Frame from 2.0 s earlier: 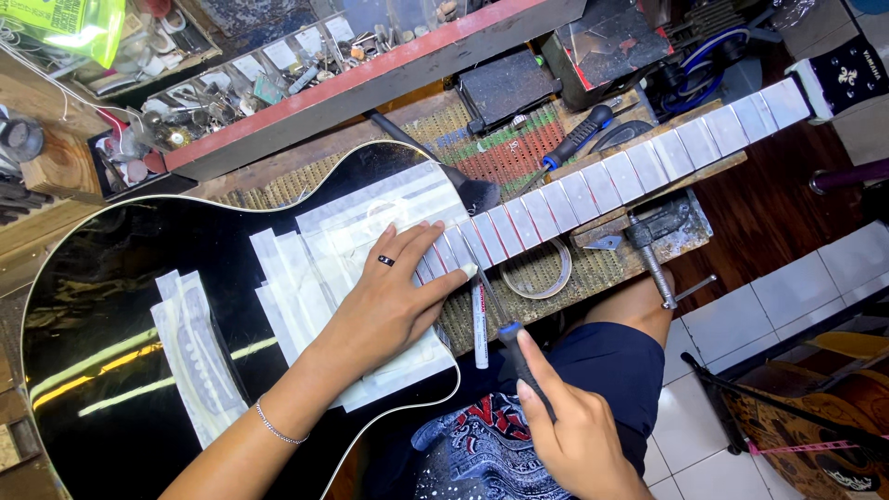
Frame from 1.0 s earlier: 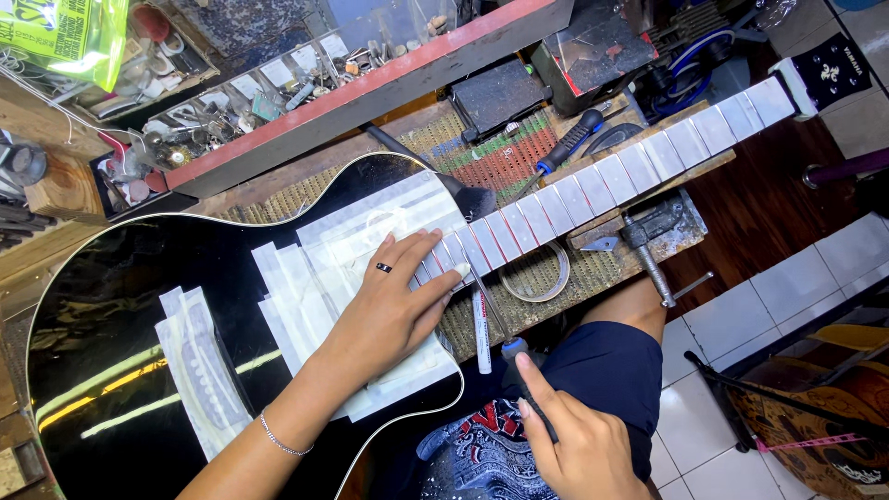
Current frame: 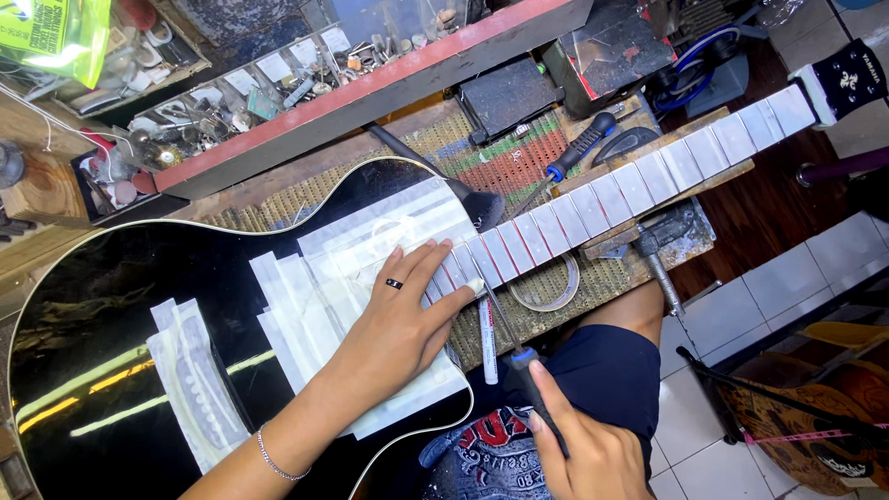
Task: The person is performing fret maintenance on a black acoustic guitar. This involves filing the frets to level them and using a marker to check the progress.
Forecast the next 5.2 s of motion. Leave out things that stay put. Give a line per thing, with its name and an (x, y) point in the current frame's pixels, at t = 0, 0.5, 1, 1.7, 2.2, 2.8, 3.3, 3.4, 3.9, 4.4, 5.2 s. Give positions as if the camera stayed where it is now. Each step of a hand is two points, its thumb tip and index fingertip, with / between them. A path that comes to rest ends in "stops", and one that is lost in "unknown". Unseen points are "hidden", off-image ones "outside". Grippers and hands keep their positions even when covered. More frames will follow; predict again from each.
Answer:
fret file with blue and black handle: (524, 361) (527, 365) (516, 346) (525, 361) (536, 377) (530, 340) (535, 376) (531, 369) (521, 330) (533, 372) (521, 351)
right hand: (540, 420)/(539, 362) (547, 422)/(545, 362) (533, 404)/(536, 348) (538, 416)/(541, 366) (553, 432)/(551, 380) (549, 398)/(545, 342) (551, 435)/(553, 383) (547, 423)/(548, 376) (541, 386)/(537, 333) (558, 427)/(551, 372) (541, 407)/(537, 350)

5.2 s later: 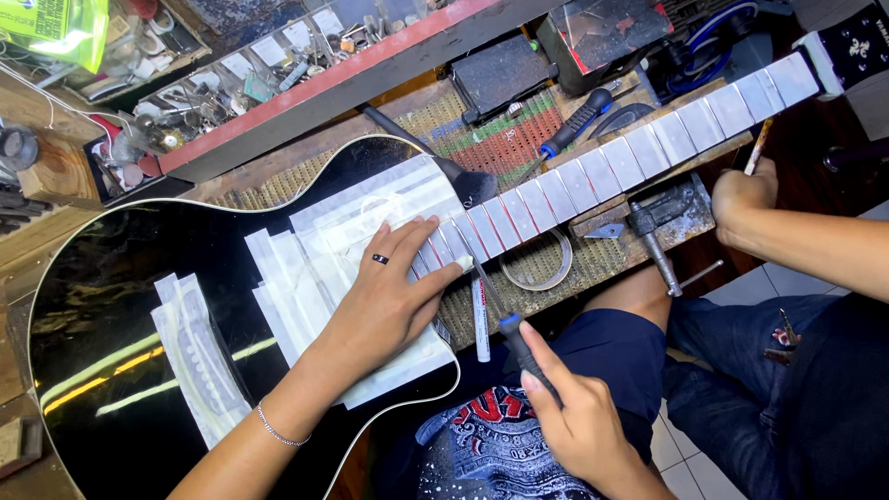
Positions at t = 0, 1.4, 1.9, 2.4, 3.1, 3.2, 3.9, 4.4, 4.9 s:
fret file with blue and black handle: (511, 328) (526, 341) (545, 334) (521, 337) (510, 317) (523, 340) (521, 351) (519, 345) (497, 310)
right hand: (530, 382)/(527, 327) (565, 383)/(546, 333) (590, 379)/(562, 326) (555, 378)/(540, 330) (544, 358)/(529, 308) (560, 379)/(543, 331) (536, 411)/(523, 362) (531, 399)/(514, 359) (508, 359)/(491, 320)

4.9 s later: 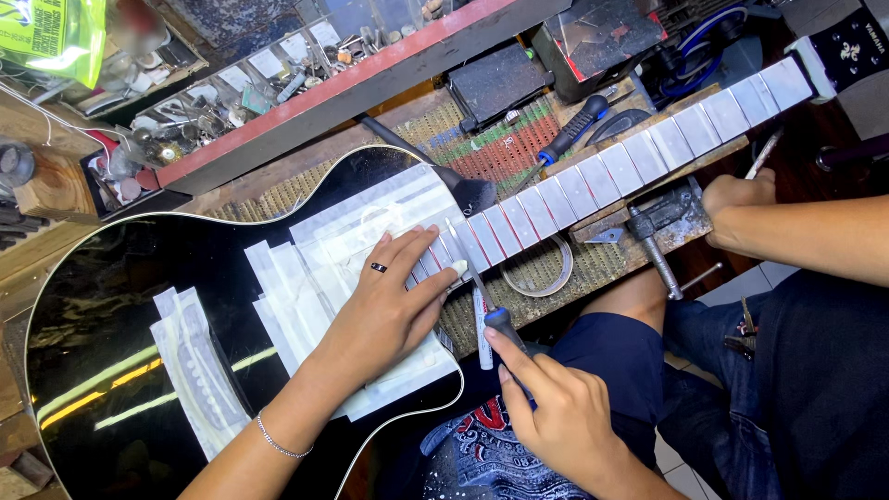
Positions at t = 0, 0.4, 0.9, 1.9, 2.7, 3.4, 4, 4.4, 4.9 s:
fret file with blue and black handle: (499, 322) (494, 311) (532, 358) (513, 334) (528, 351) (527, 346) (526, 349) (529, 352) (518, 337)
right hand: (510, 372)/(492, 332) (505, 366)/(492, 320) (548, 414)/(550, 352) (529, 390)/(518, 335) (549, 411)/(529, 357) (545, 406)/(543, 341) (546, 407)/(542, 341) (548, 409)/(545, 344) (534, 392)/(533, 329)

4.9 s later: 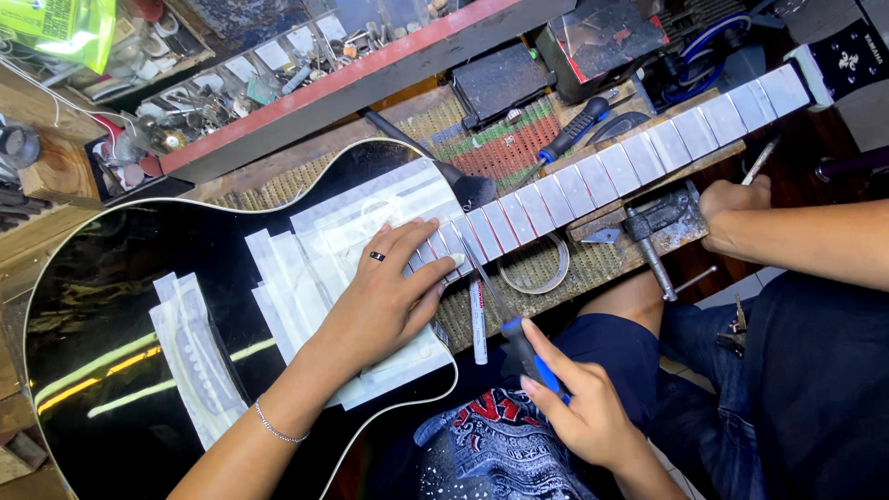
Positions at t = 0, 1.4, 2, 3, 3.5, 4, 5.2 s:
fret file with blue and black handle: (514, 331) (527, 356) (517, 353) (545, 344) (556, 349) (558, 340) (566, 291)
right hand: (527, 385)/(529, 322) (543, 411)/(544, 351) (530, 411)/(535, 344) (556, 396)/(560, 342) (569, 402)/(571, 348) (571, 393)/(574, 338) (586, 348)/(583, 283)

